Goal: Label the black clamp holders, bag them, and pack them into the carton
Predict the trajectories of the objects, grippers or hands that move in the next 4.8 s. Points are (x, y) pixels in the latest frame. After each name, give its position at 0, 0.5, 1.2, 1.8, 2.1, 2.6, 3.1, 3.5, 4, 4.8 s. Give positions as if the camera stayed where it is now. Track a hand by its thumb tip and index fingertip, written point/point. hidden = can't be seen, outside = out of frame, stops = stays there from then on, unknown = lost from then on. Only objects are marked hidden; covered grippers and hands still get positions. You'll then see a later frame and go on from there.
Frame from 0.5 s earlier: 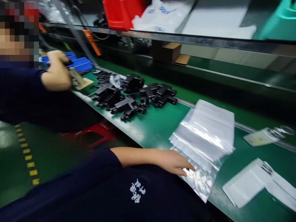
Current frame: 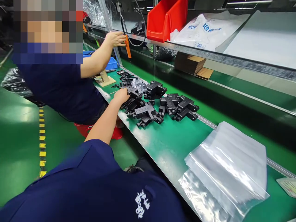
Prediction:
black clamp holder: (132, 94) (181, 139) (235, 221) outside (218, 203) (200, 195) (208, 181) (212, 184) (198, 157) (221, 200)
left hand: (134, 91)/(128, 91) (183, 147)/(182, 140) (225, 207)/(216, 186) (207, 209)/(222, 200) (206, 199)/(209, 180) (180, 197)/(196, 181) (196, 162)/(197, 156) (199, 167)/(200, 160) (184, 138)/(189, 147) (230, 191)/(235, 179)

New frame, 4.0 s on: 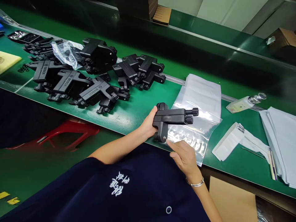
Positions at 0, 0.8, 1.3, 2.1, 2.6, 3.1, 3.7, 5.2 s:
black clamp holder: (171, 118) (193, 142) (196, 146) (164, 129) (168, 128) (173, 126) (173, 126) (153, 122)
white label backing strip: (228, 141) (228, 141) (228, 141) (228, 141) (225, 143) (226, 161) (240, 145) (215, 121)
small black and white label: hidden hidden hidden hidden hidden (250, 151) (272, 158) (162, 124)
left hand: (155, 105)/(163, 111) (198, 134)/(202, 122) (183, 130)/(186, 132) (164, 114)/(166, 118) unknown
right hand: (171, 156)/(165, 144) (206, 146)/(197, 139) (214, 156)/(208, 145) (201, 144)/(203, 132) (247, 135)/(244, 131) (248, 156)/(250, 150) (272, 168)/(266, 161) (164, 121)/(166, 126)

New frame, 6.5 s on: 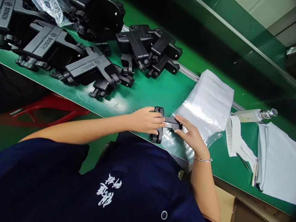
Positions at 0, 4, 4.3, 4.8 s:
black clamp holder: (166, 123) (219, 168) (252, 213) outside
clear plastic bag: (203, 117) (209, 172) (216, 190) (210, 181)
left hand: (159, 133)/(166, 127) outside (202, 166)/(210, 162) (195, 172)/(219, 151)
right hand: (175, 130)/(174, 117) (202, 165)/(206, 156) (206, 179)/(204, 172) (212, 191)/(216, 173)

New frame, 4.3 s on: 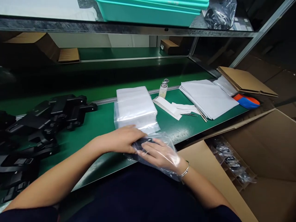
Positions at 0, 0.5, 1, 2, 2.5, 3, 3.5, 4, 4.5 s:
black clamp holder: (144, 148) (146, 161) (253, 166) hidden hidden hidden hidden hidden hidden
black clamp holder: hidden hidden hidden outside outside outside (117, 146) (125, 142) (113, 149)
clear plastic bag: (157, 153) (147, 152) (257, 168) hidden hidden hidden hidden hidden hidden
left hand: (138, 148)/(145, 140) (141, 157)/(139, 129) (148, 151)/(157, 140) (119, 147)/(124, 138) outside (16, 164)/(43, 148) (118, 140)/(125, 134) (122, 137)/(128, 133) (118, 159)/(120, 139)
right hand: (148, 153)/(139, 151) (139, 159)/(142, 144) (278, 174)/(276, 176) unknown

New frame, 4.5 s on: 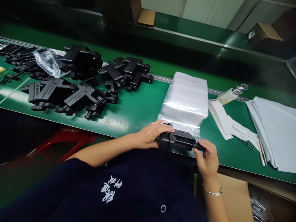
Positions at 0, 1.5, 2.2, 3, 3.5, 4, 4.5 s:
black clamp holder: (177, 141) (160, 124) stops
left hand: (166, 147)/(173, 129) (154, 125)/(156, 111) (152, 126)/(156, 111) (149, 110)/(155, 108) (151, 116)/(154, 109) (152, 116)/(156, 109) (152, 112)/(157, 109)
right hand: (196, 148)/(200, 142) (183, 127)/(179, 136) (182, 129)/(181, 132) (181, 130)/(183, 126) (182, 127)/(181, 127) (182, 128)/(181, 127) (182, 128)/(179, 129)

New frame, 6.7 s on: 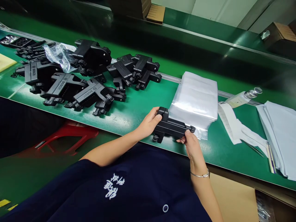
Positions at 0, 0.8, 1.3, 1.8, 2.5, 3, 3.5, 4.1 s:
black clamp holder: (170, 126) (167, 125) (151, 116) (119, 109) (118, 106) (123, 108) (128, 108) (128, 107)
left hand: (162, 115)/(164, 110) (159, 110)/(161, 109) (136, 102)/(142, 103) (94, 96)/(107, 98) (91, 94)/(107, 99) (97, 99)/(110, 98) (105, 101)/(115, 98) (103, 97)/(115, 101)
right hand: (187, 129)/(183, 140) (181, 131)/(176, 131) (164, 119)/(165, 115) (131, 106)/(135, 106) (134, 103)/(138, 102) (140, 103)/(142, 103) (144, 104)/(146, 104) (144, 105)/(147, 105)

